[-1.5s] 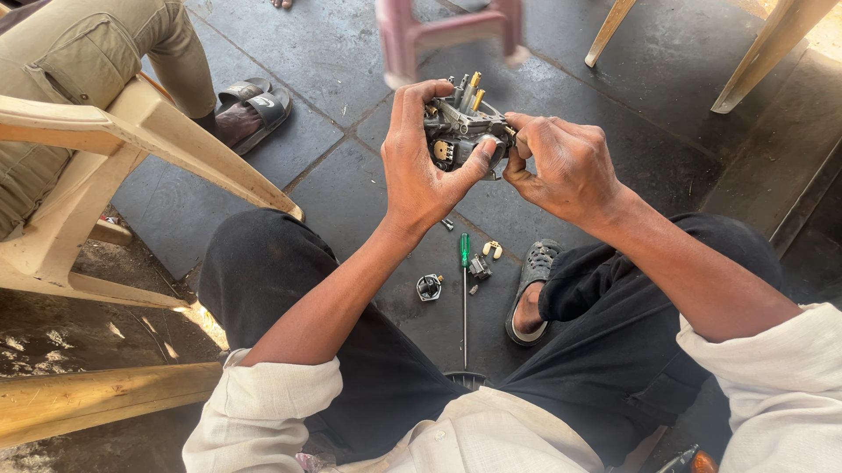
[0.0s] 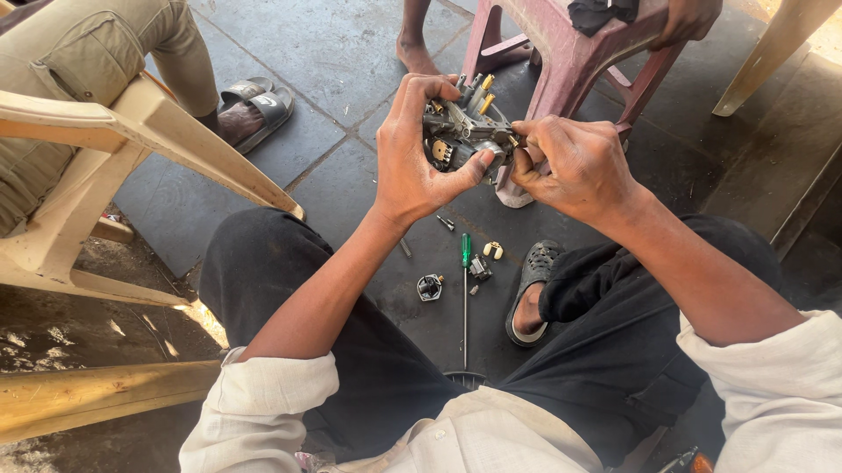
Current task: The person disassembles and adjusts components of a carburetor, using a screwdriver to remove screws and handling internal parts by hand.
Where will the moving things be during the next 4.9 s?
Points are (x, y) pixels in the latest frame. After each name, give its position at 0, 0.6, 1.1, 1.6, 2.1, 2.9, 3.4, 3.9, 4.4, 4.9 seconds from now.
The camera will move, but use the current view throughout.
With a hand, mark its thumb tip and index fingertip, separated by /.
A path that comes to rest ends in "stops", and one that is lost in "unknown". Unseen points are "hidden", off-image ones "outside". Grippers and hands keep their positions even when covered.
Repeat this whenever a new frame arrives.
silver metal carburetor body: (468, 131) (467, 131) (461, 135) (468, 140) (466, 148) (464, 151) (460, 144) stops
left hand: (494, 149)/(451, 95) (493, 148)/(449, 93) (449, 115)/(432, 91) (439, 108)/(445, 99) (444, 124)/(442, 103) (435, 125)/(439, 99) (432, 123)/(438, 99) (429, 120)/(435, 96) (440, 124)/(442, 99) (427, 119)/(433, 96)
right hand: (514, 151)/(519, 128) (513, 156)/(515, 124) (501, 164)/(516, 116) (493, 174)/(525, 126) (504, 167)/(521, 144) (487, 203)/(522, 143) (503, 161)/(520, 159) (479, 194)/(517, 136) (484, 178)/(514, 142) (489, 177)/(508, 141)

